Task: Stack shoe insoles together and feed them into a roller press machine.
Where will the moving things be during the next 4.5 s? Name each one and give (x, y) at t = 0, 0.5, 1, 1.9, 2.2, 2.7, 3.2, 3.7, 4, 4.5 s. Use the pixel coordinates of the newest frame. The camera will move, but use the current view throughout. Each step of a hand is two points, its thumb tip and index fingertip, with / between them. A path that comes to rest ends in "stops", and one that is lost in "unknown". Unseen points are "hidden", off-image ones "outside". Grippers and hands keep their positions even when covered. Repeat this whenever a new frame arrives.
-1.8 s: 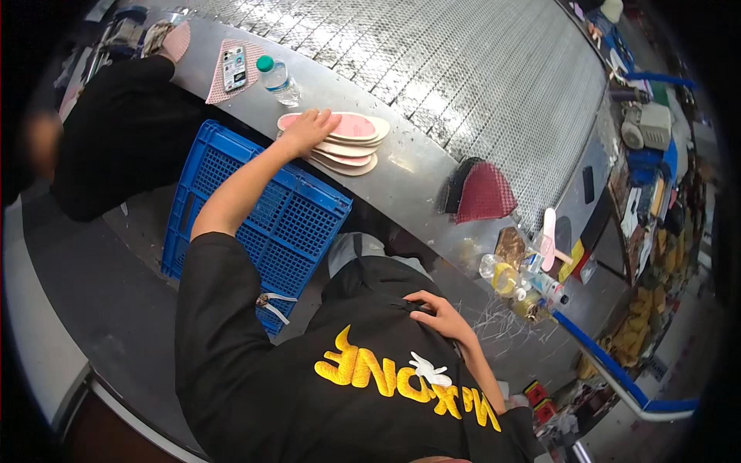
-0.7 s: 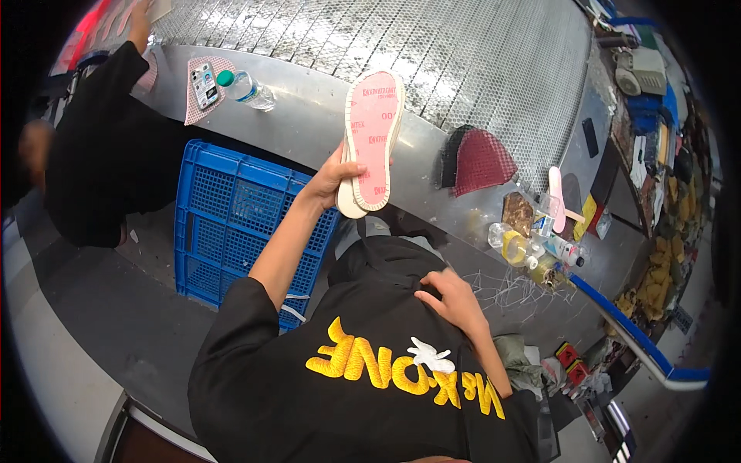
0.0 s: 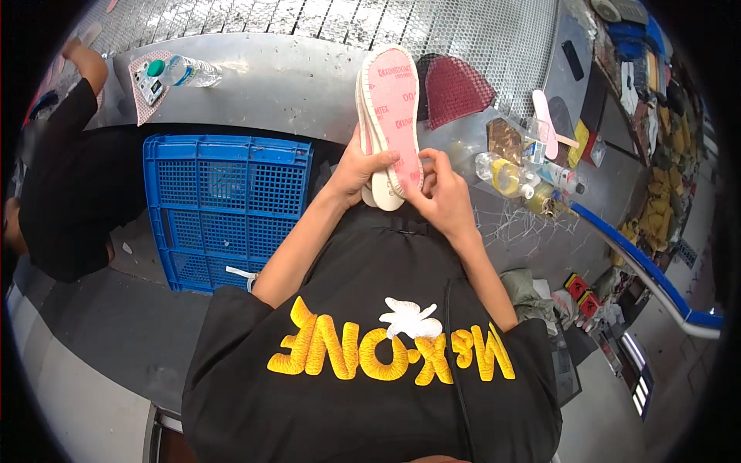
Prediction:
stack of pink and cream insoles: (390, 123) (388, 113) (378, 107) (308, 81) (296, 85) stops
left hand: (400, 153)/(388, 117) (387, 142)/(389, 113) (384, 143)/(367, 110) (345, 119)/(342, 96) (442, 260)/(441, 254) (474, 316)/(469, 310) (532, 250)/(529, 247) (546, 228)/(542, 225) (572, 192)/(571, 194) outside
right hand: (404, 186)/(424, 154) (443, 178)/(430, 148) (384, 192)/(389, 158) (424, 273)/(423, 264) (432, 303)/(432, 294) (470, 321)/(470, 317) (533, 291)/(532, 298) (580, 241)/(583, 245) (592, 218)/(595, 222) (606, 184)/(611, 189)

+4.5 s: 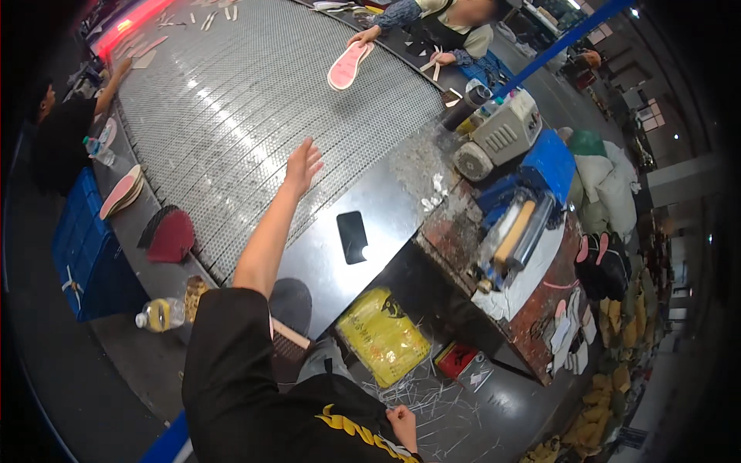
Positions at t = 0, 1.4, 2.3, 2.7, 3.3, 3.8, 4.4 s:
stack of pink and cream insoles: (348, 65) (390, 229) (341, 252) (381, 261) (370, 275) (386, 274) (378, 276)
left hand: (307, 139)/(311, 141) (373, 285)/(361, 237) (299, 294)/(330, 278) (351, 321)/(346, 287) (335, 323)/(338, 298) (361, 345)/(346, 307) (367, 357)/(346, 312)
right hand: (386, 410)/(393, 418) (374, 252)/(389, 230) (430, 325)/(403, 283) (391, 319)/(394, 279) (394, 322)/(384, 297) (396, 324)/(397, 295) (373, 320)/(362, 294)

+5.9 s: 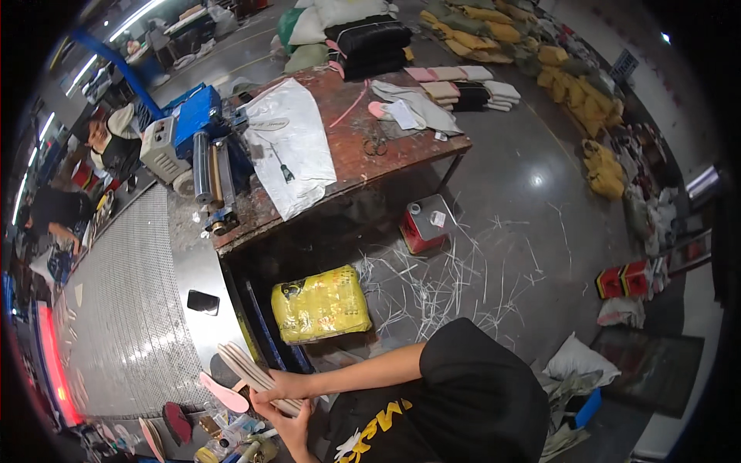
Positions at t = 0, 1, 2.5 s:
stack of pink and cream insoles: (255, 377) outside outside
left hand: (306, 402)/(250, 389) outside outside
right hand: (254, 400)/(250, 390) outside outside

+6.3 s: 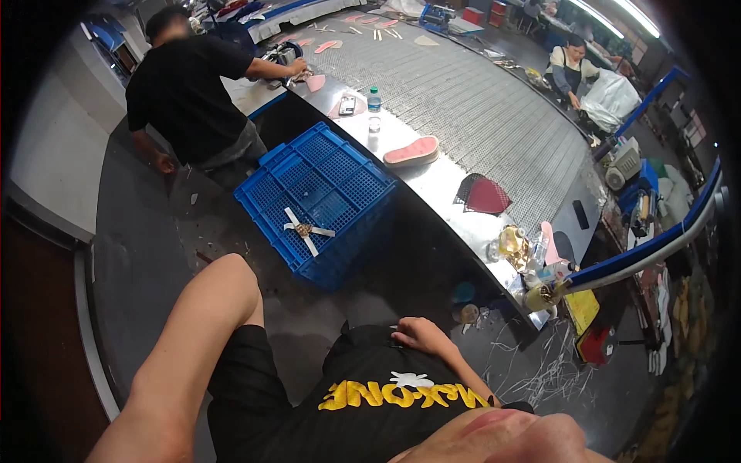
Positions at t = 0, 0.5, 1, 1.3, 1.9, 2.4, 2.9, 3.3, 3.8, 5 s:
right hand: (399, 334)/(402, 329) (381, 367)/(379, 359) (398, 386)/(396, 381) (433, 408)/(433, 403) (453, 415)/(455, 412) (455, 424)/(456, 420) (474, 438)/(475, 435) (497, 458)/(499, 457) (521, 446)/(522, 445) (591, 420)/(590, 417)

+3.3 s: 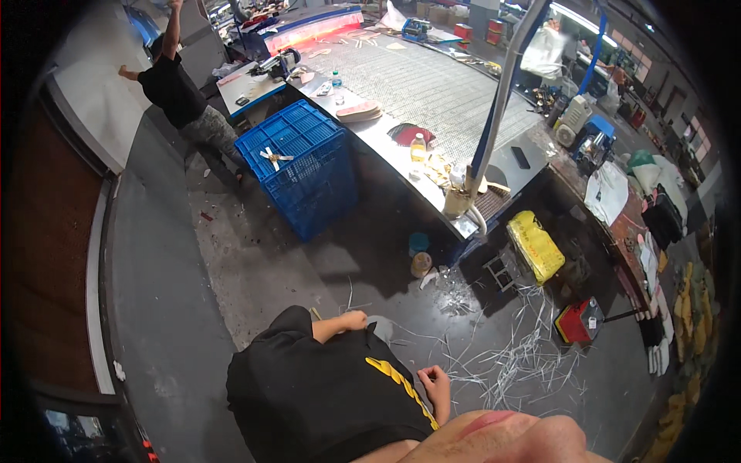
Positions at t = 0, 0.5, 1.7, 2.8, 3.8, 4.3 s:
left hand: (365, 324)/(362, 324) (379, 322)/(373, 321) (532, 317)/(521, 313) (540, 317)/(531, 309) (544, 322)/(534, 316) (560, 329)/(553, 321)
right hand: (419, 373)/(423, 375) (455, 368)/(455, 366) (534, 316)/(533, 313) (538, 308)/(539, 311) (541, 317)/(542, 318) (562, 326)/(562, 329)

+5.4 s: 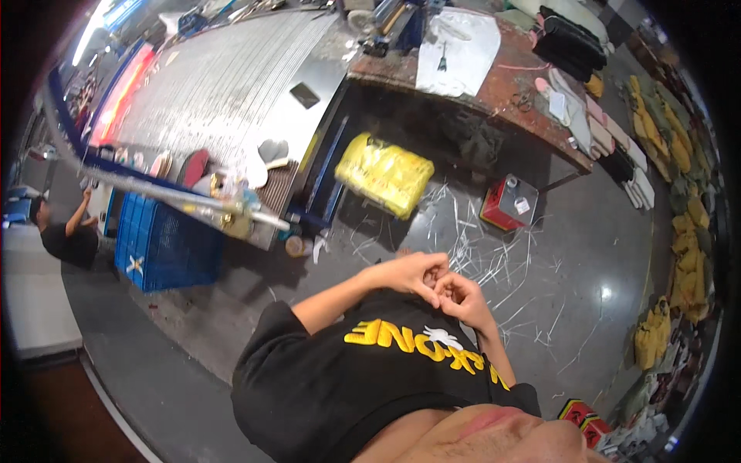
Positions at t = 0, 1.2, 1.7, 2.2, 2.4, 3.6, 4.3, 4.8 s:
left hand: (435, 310)/(436, 276) (517, 142)/(514, 145) (495, 114)/(502, 113) (498, 108)/(500, 113) (502, 104)/(501, 108) (518, 105)/(510, 89) (514, 102)/(503, 93) (519, 94)/(508, 87)
right hand: (435, 301)/(435, 295) (512, 139)/(515, 136) (492, 113)/(494, 108) (496, 100)/(497, 97) (499, 103)/(492, 98) (506, 109)/(508, 105) (508, 98)/(506, 98) (510, 94)/(509, 95)

